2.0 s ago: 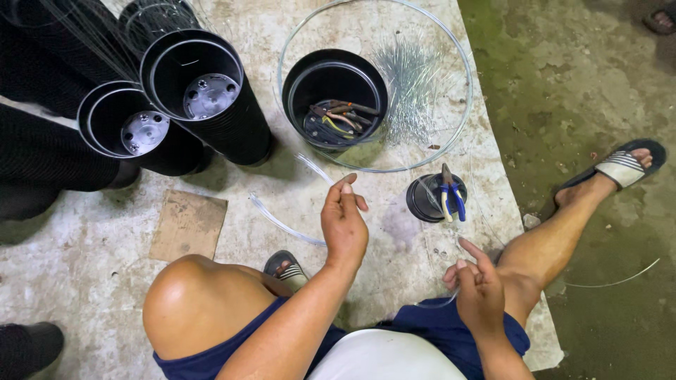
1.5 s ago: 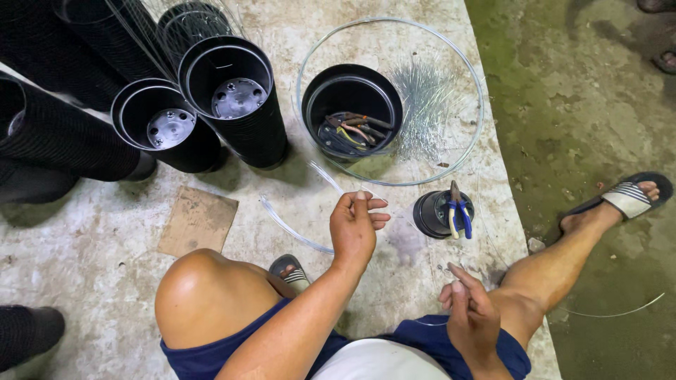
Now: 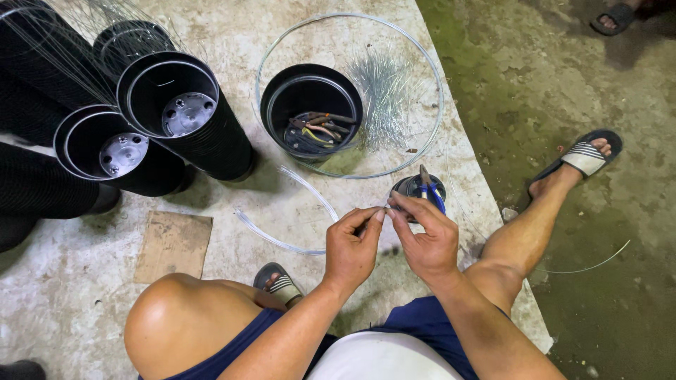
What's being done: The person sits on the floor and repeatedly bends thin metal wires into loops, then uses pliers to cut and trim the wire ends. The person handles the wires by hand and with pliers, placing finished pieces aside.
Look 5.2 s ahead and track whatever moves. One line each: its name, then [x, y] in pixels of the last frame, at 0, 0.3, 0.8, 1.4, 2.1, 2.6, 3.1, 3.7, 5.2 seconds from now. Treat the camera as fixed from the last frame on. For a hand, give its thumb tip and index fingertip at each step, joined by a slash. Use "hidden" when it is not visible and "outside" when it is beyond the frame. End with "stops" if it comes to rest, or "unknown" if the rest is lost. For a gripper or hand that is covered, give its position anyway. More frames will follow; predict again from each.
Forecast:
thin metal wire with looped end: [386, 209] [381, 208] [351, 244] [359, 247] [392, 246] [397, 250] [415, 245] [416, 251] [413, 256]
left hand: [381, 215]/[385, 211] [376, 211]/[380, 208] [335, 190]/[346, 187] [307, 183]/[320, 181] [287, 186]/[297, 189] [289, 190]/[300, 196] [314, 176]/[317, 167] [415, 256]/[415, 244] [410, 257]/[404, 258]
right hand: [392, 212]/[396, 192] [388, 211]/[394, 190] [355, 256]/[355, 243] [396, 259]/[399, 255] [455, 270]/[465, 272] [458, 275]/[471, 276] [444, 263]/[443, 262] [418, 256]/[416, 256] [415, 262]/[413, 261]

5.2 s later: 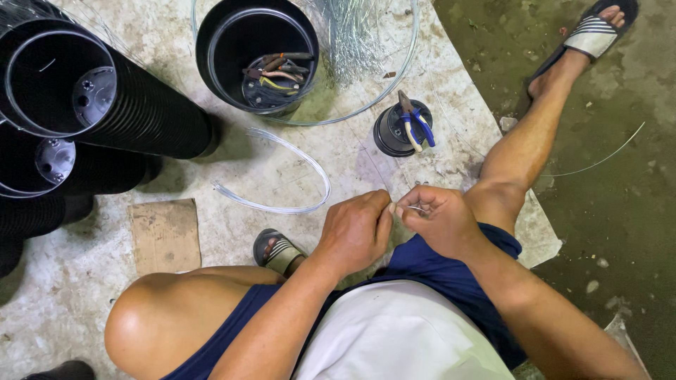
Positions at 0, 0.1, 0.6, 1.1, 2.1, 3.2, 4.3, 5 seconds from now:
thin metal wire with looped end: [395, 207] [398, 209] [404, 216] [406, 215] [406, 221] [415, 210] [490, 227] [360, 164]
left hand: [389, 211]/[383, 213] [392, 212]/[383, 219] [396, 217]/[388, 224] [406, 225]/[394, 239] [395, 229]/[396, 228] [402, 223]/[408, 208] [409, 245]/[414, 231] [345, 178]/[352, 166]
right hand: [400, 212]/[399, 211] [404, 215]/[403, 212] [417, 223]/[411, 216] [416, 231]/[416, 228] [414, 226]/[410, 226] [426, 213]/[428, 219] [522, 147]/[544, 164] [377, 122]/[371, 130]

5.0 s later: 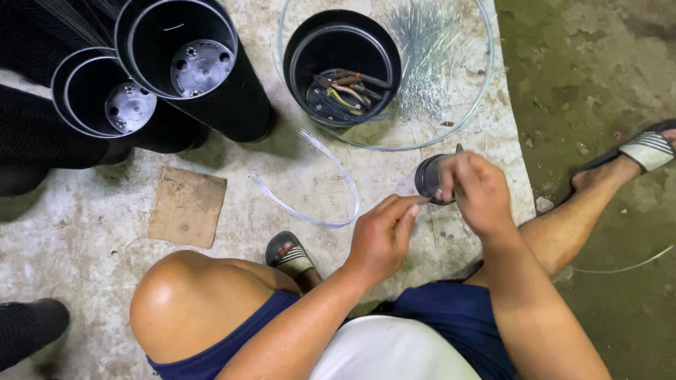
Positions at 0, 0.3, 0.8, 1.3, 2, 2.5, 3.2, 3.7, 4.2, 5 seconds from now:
thin metal wire with looped end: [427, 199] [396, 168] [401, 163] [404, 162] [374, 154] [370, 152] [470, 246] [445, 223] [438, 227] [456, 233]
left hand: [416, 211]/[424, 200] [392, 185]/[401, 179] [395, 183]/[404, 178] [392, 184]/[404, 177] [353, 168]/[367, 154] [354, 168]/[368, 156] [453, 252]/[462, 240] [438, 230]/[443, 223] [435, 237]/[443, 229] [434, 243]/[451, 231]
right hand: [453, 165]/[442, 170] [409, 122]/[411, 110] [410, 115]/[410, 114] [427, 120]/[424, 118] [416, 139]/[415, 128] [410, 138]/[403, 130] [506, 288]/[497, 292] [458, 228]/[454, 222] [439, 236]/[436, 231] [463, 231]/[462, 235]

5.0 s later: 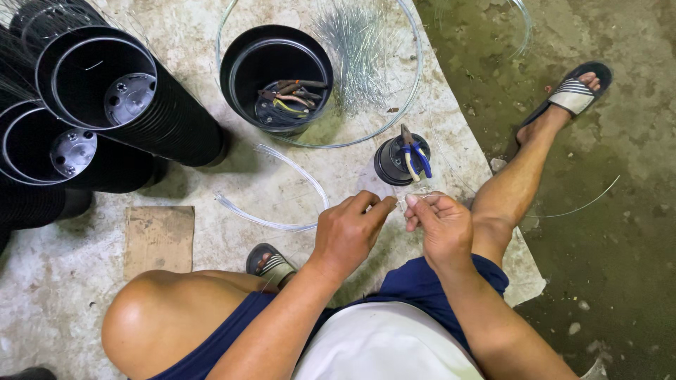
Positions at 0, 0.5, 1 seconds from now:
right hand: [411, 200]/[411, 204] [422, 200]/[416, 201] [431, 198]/[421, 199]

